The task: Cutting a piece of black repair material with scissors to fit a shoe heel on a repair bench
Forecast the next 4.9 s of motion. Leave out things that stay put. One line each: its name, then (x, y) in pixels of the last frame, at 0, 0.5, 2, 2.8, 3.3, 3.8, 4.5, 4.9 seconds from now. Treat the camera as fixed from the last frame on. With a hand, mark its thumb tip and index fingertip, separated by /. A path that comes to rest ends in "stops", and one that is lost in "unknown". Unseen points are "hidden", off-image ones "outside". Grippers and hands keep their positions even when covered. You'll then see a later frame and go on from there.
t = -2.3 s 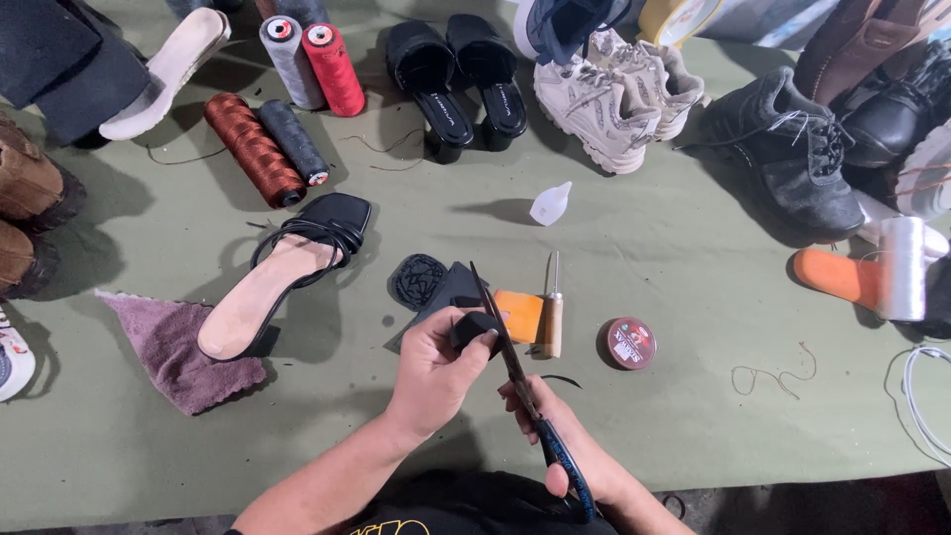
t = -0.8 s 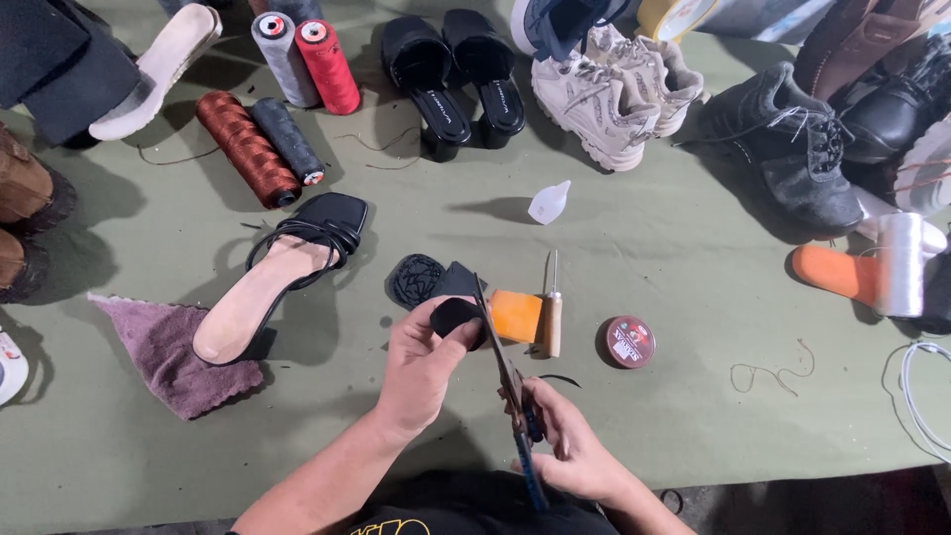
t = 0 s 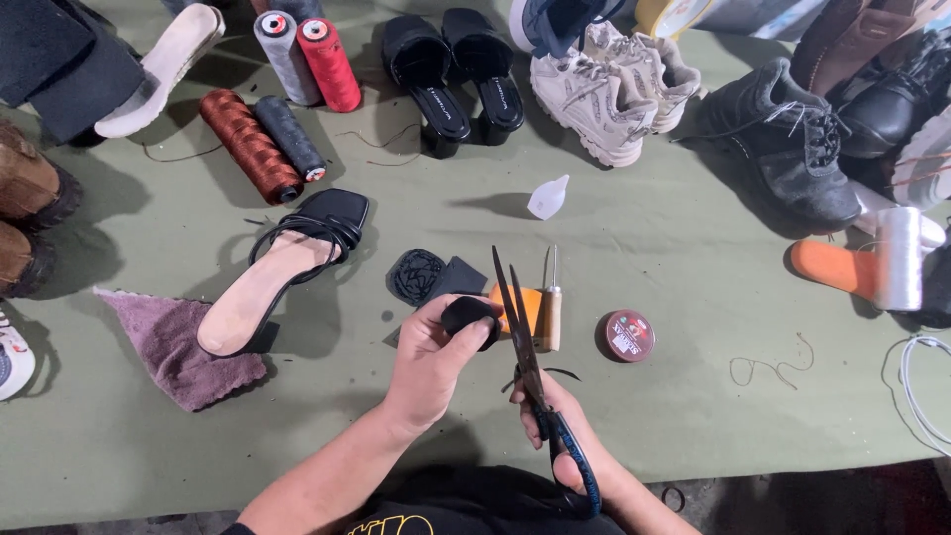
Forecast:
large scissors with dark blue handles: (532, 380) (523, 387) (524, 391) (527, 396) (531, 396) (530, 397) (534, 405) (584, 359)
small rounded black heel piece: (470, 318) (469, 319) (474, 320) (473, 324) (469, 330) (476, 346) (477, 351) (476, 324)
left hand: (487, 321)/(496, 314) (487, 323)/(485, 327) (495, 328)/(491, 330) (491, 335)/(493, 331) (491, 332)/(503, 342) (493, 357)/(483, 371) (497, 360)/(497, 368) (497, 330)/(489, 343)
right hand: (579, 464)/(515, 405) (571, 467)/(510, 408) (568, 468)/(516, 421) (563, 471)/(508, 416) (580, 485)/(513, 403) (584, 483)/(514, 416) (577, 488)/(531, 437) (535, 418)/(551, 411)

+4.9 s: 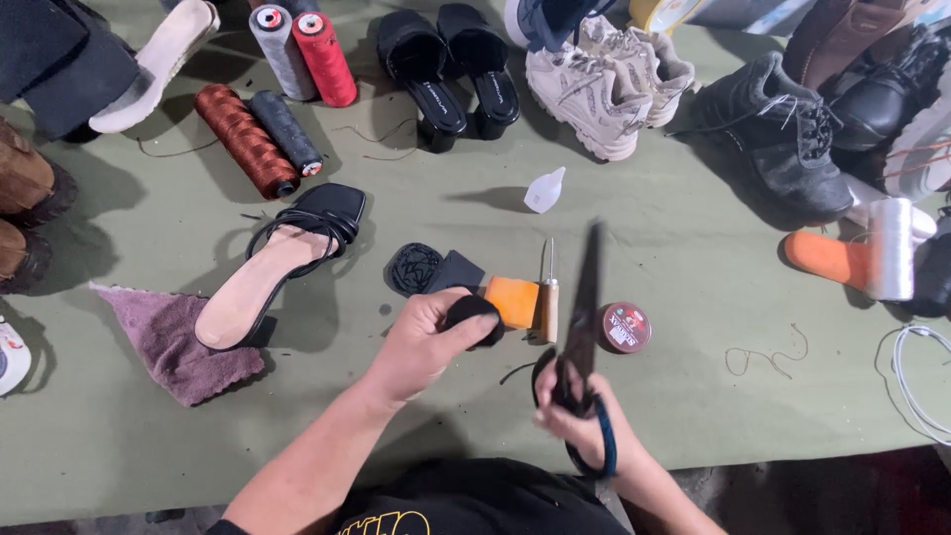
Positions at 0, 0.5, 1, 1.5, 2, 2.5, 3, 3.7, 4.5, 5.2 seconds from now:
large scissors with dark blue handles: (580, 351) (603, 296) (588, 290) (539, 361) (520, 380) (520, 375) (522, 385) (529, 371) (518, 373) (523, 380)
small rounded black heel piece: (473, 317) (500, 328) (508, 334) (452, 288) (459, 310) (471, 332) (469, 344) (453, 300) (461, 315) (468, 320)
left hand: (493, 322)/(485, 336) (512, 327)/(508, 333) (506, 340)/(507, 328) (462, 299)/(445, 292) (470, 316)/(471, 312) (480, 318)/(470, 344) (483, 331)/(466, 354) (473, 307)/(459, 306) (480, 314)/(465, 326) (488, 319)/(470, 331)
right hand: (532, 410)/(548, 403) (524, 344)/(540, 330) (532, 343)/(546, 323) (558, 436)/(521, 371) (545, 458)/(503, 385) (558, 452)/(499, 390) (567, 461)/(522, 418) (555, 448)/(510, 388) (548, 453)/(496, 392) (557, 451)/(512, 406)

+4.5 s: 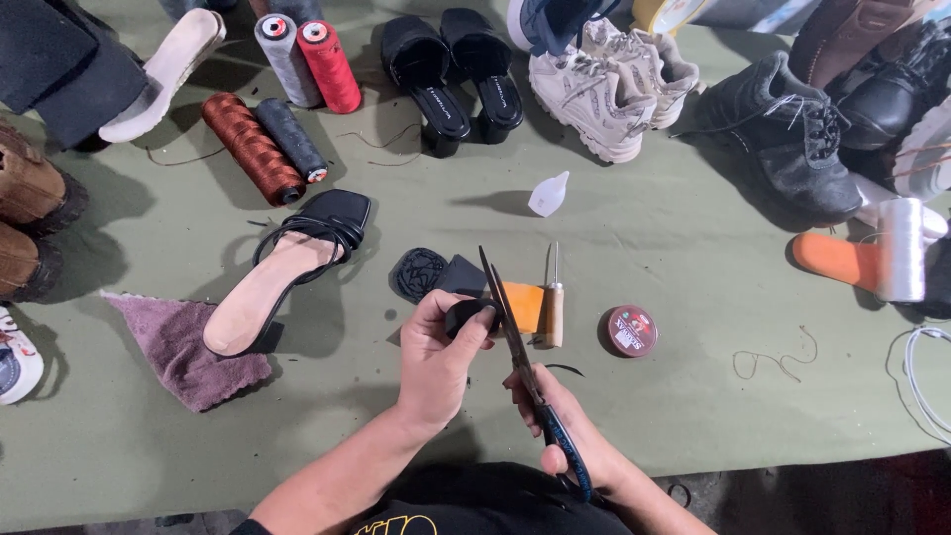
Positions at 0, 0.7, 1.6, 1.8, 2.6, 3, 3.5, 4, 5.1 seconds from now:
large scissors with dark blue handles: (526, 374) (531, 382) (574, 377) (570, 385) (536, 427) (535, 416) (516, 421) (512, 404) (512, 404)
small rounded black heel piece: (468, 317) (476, 322) (426, 310) (438, 316) (419, 360) (418, 366) (454, 376) (505, 373) (489, 312)
black strappy heeled sandal: (285, 272) (285, 272) (285, 272) (285, 272) (285, 272) (285, 272) (285, 272) (285, 272) (434, 213)
left hand: (487, 315)/(473, 328) (495, 321)/(478, 332) (430, 299)/(434, 314) (423, 302)/(447, 325) (425, 355)/(420, 368) (412, 364)/(409, 372) (456, 348)/(462, 353) (361, 318)/(326, 298) (432, 356)/(437, 291)
right hand: (558, 456)/(504, 393) (567, 453)/(520, 408) (557, 409)/(558, 398) (555, 418)/(557, 404) (551, 467)/(565, 428) (553, 455)/(566, 412) (535, 411)/(540, 384) (513, 373)/(515, 369) (497, 326)/(502, 322)

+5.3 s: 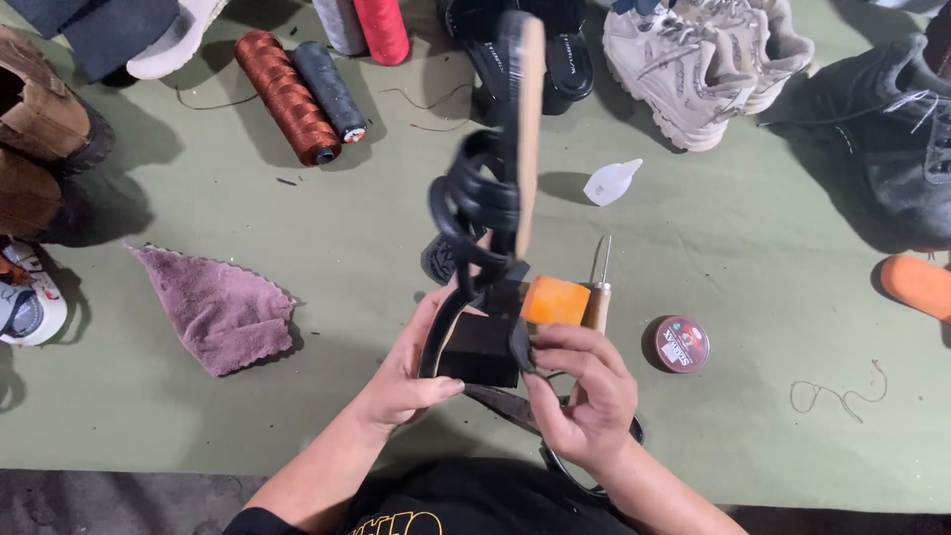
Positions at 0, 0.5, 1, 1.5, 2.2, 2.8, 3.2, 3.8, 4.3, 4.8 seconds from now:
small rounded black heel piece: (522, 345) (519, 371) (512, 368) (510, 369) (498, 379) (494, 366) (567, 345) (547, 334) (533, 355) (493, 324)
black strappy heeled sandal: (484, 223) (486, 210) (461, 207) (465, 206) (459, 217) (458, 220) (308, 205) (268, 252) stops
left hand: (458, 383)/(471, 293) (449, 389)/(488, 308) (446, 383)/(486, 304) (447, 383)/(488, 308) (431, 390)/(485, 317) (434, 374)/(485, 317) (280, 321)/(231, 264) (418, 374)/(393, 302) (518, 343)/(528, 400) (503, 331)/(486, 336)
right hand: (532, 369)/(537, 362) (527, 374)/(531, 342) (523, 356)/(535, 349) (520, 359)/(536, 355) (492, 414)/(523, 369) (477, 413)/(502, 332) (544, 377)/(574, 314) (528, 365)/(558, 305) (519, 372)/(550, 332) (550, 397)/(568, 361)

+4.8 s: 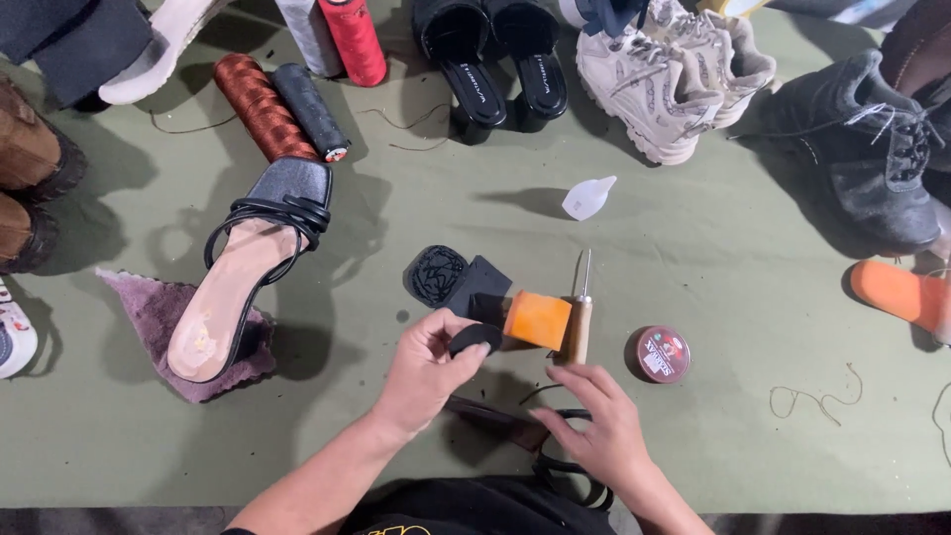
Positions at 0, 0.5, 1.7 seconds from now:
small rounded black heel piece: (475, 340) (453, 303) (423, 291)
left hand: (485, 347)/(468, 352) (449, 311)/(442, 313) (429, 297)/(422, 292)
right hand: (535, 410)/(551, 374) (564, 449)/(563, 425) (569, 484)/(586, 445)

